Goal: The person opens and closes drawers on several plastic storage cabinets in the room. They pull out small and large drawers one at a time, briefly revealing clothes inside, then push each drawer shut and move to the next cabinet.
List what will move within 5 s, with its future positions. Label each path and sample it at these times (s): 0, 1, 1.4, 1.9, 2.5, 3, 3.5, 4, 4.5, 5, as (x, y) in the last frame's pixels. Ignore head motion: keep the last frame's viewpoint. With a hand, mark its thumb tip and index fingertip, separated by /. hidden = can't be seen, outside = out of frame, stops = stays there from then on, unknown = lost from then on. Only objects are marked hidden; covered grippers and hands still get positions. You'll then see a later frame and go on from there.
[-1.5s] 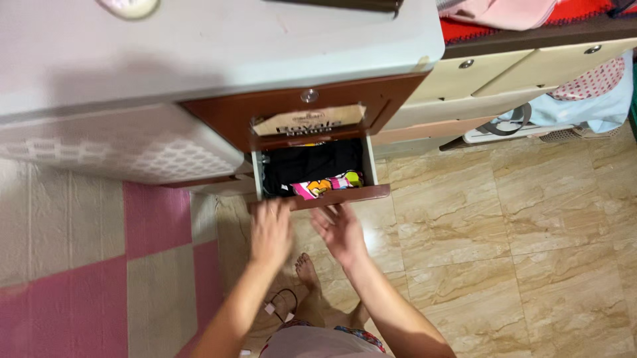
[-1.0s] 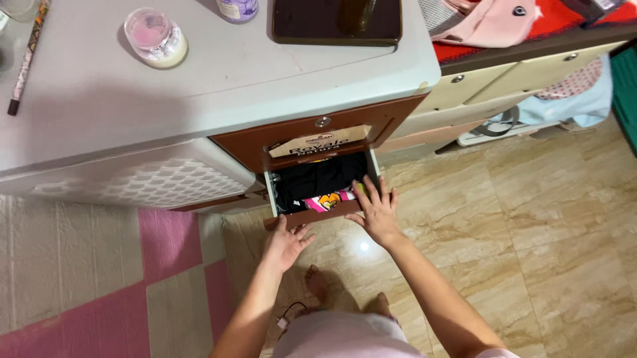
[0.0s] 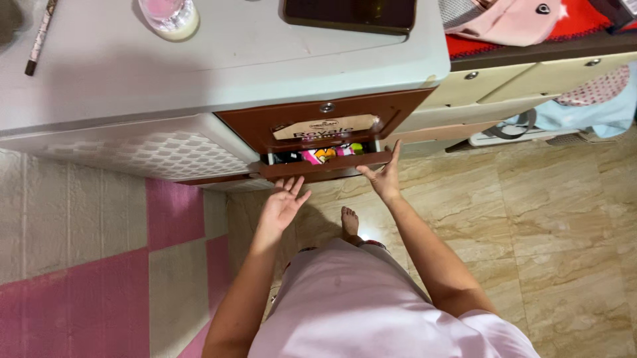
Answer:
brown drawer with black and bright cartoon-print clothes: (324, 166) (323, 151) stops
white woven-pattern cabinet door: (139, 152) (139, 152) (139, 152) (139, 152) (193, 172) (166, 194) (152, 220) (110, 219) (104, 199) (143, 192)
left hand: (293, 196)/(283, 172) (278, 189)/(273, 167) (252, 164)/(247, 152) (280, 189)/(274, 180) (287, 175)/(279, 175) (280, 180)/(270, 176) (272, 231)/(257, 226) (215, 262)/(170, 270) (200, 253)/(162, 266) (228, 250)/(191, 242)
right hand: (353, 165)/(403, 134) (354, 161)/(381, 129) (300, 167)/(294, 145) (284, 153)/(234, 150) (275, 162)/(251, 154) (282, 175)/(259, 169) (263, 245)/(254, 243) (262, 257)/(233, 268) (263, 243)/(246, 242) (268, 247)/(254, 243)

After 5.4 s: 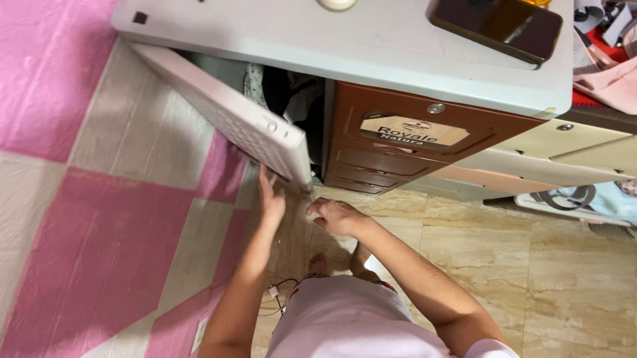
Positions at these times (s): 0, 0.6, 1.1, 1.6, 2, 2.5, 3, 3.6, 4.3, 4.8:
white woven-pattern cabinet door: (234, 124) (235, 113) (244, 105) stops
brown drawer with black and leopard-print clothes: (366, 178) (366, 178) (366, 178) (366, 178) (366, 178) (366, 178) (359, 187) (354, 268) (358, 258) (360, 206)
left hand: (280, 193)/(262, 160) (294, 162)/(279, 128) (307, 172)/(289, 145) (336, 226)/(336, 209) (345, 220)/(346, 208) (355, 178)/(358, 176) (349, 182)/(355, 176) (337, 254)/(342, 249) (340, 240)/(344, 234) (354, 194)/(353, 195)
right hand: (318, 223)/(309, 213) (322, 215)/(318, 207) (339, 241)/(335, 232) (377, 255)/(372, 247) (395, 196)/(395, 178) (372, 166)/(375, 157) (368, 180)/(375, 161) (358, 274)/(364, 259) (358, 259)/(363, 243) (365, 204)/(386, 179)

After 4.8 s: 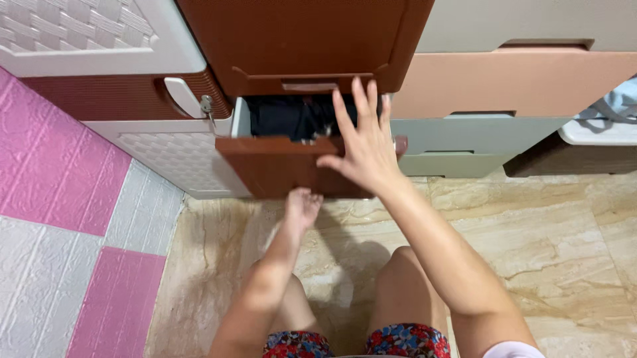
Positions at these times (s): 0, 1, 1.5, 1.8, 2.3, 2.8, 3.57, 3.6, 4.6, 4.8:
brown drawer with black and leopard-print clothes: (309, 167) (313, 136) stops
brown drawer with pink leaf-print clothes: (318, 182) (318, 182) (318, 182) (318, 182) (321, 235) (320, 276) (316, 258) (316, 252) (321, 181) (313, 183)
left hand: (311, 180)/(311, 181) (319, 198)/(315, 188) (313, 209)/(310, 195) (293, 219)/(291, 206) (316, 245)/(315, 231) (313, 280)/(314, 277) (289, 267)/(296, 262) (288, 262)/(295, 259) (323, 188)/(331, 179) (355, 187)/(368, 179)
right hand: (320, 168)/(339, 94) (334, 123)/(340, 86) (341, 194)/(329, 198) (348, 189)/(322, 183) (344, 236)/(322, 230) (325, 275)/(308, 269) (336, 264)/(332, 246) (335, 258)/(334, 243) (337, 196)/(330, 190) (349, 196)/(347, 188)

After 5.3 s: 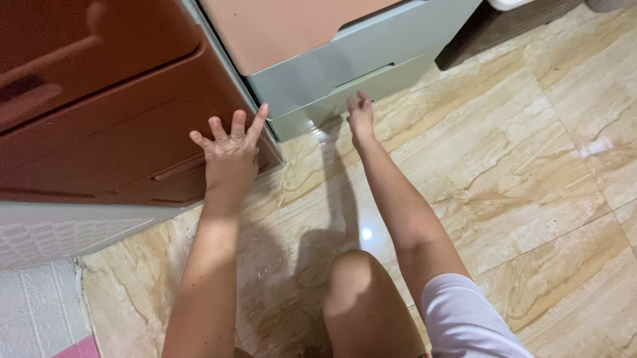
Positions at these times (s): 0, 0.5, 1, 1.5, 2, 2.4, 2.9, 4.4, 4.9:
wide pale green drawer: (353, 97) (349, 100) (359, 99) (368, 104) (394, 172) (396, 175) (383, 130) hidden hidden
wide blue-gray drawer: (353, 58) (353, 58) (353, 58) (353, 58) (353, 58) (353, 58) (353, 58) (408, 124) (422, 156)
left hand: (249, 135)/(267, 111) (225, 143)/(264, 118) (224, 142)/(265, 120) (220, 146)/(261, 120) (228, 141)/(258, 119) (227, 144)/(255, 120) (234, 145)/(257, 123) (296, 190)/(282, 152) (317, 219)/(316, 196)
right hand: (348, 89)/(357, 83) (351, 75)/(365, 89) (351, 82)/(393, 78) (343, 124)/(346, 101) (374, 192)/(375, 171) (391, 188)/(429, 171) (376, 146)/(398, 125) (397, 135)/(376, 140) (414, 168)/(414, 162)

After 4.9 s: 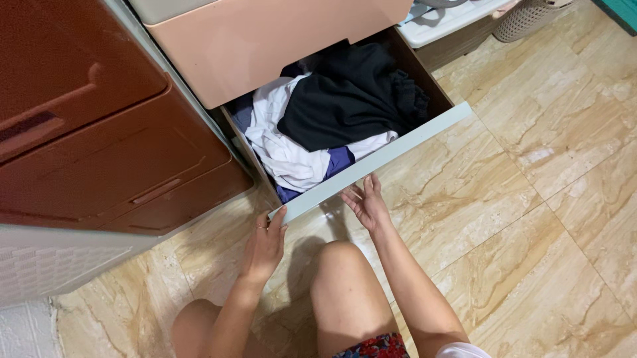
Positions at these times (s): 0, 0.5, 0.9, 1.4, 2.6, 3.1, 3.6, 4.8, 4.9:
wide blue-gray drawer: (368, 164) (348, 142) (319, 90) (289, 82) stops
wide peach drawer: (279, 42) (279, 42) (279, 42) (279, 42) (394, 143) (371, 116) (333, 38) (283, 41) (283, 41)
left hand: (285, 228)/(283, 207) (236, 147)/(233, 137) (224, 112)/(225, 83) (221, 110)/(225, 85) (289, 195)/(238, 167) (261, 173)/(206, 124) (202, 102)/(165, 49) (188, 109)/(174, 68) (189, 118)/(176, 78)
right hand: (369, 178)/(371, 174) (331, 172)/(360, 146) (308, 119)/(332, 91) (310, 77)/(323, 60) (380, 145)/(368, 143) (369, 133)/(359, 133) (337, 48)/(324, 52) unknown

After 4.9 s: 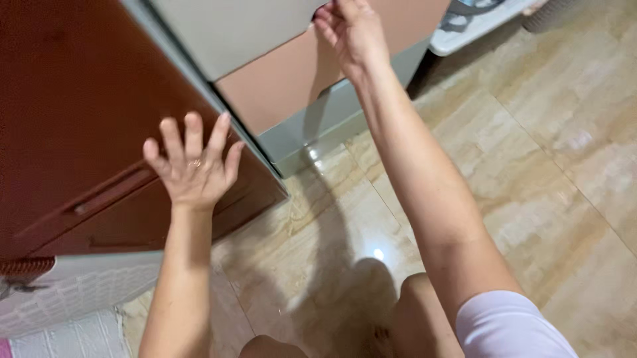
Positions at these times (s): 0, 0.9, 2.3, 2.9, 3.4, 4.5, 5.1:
wide beige drawer: hidden outside outside (541, 38) outside outside outside
left hand: (236, 146)/(225, 113) (322, 136)/(309, 85) (394, 194)/(374, 160) (343, 225)/(332, 201) (290, 153)/(283, 135) outside (384, 137)/(361, 118)

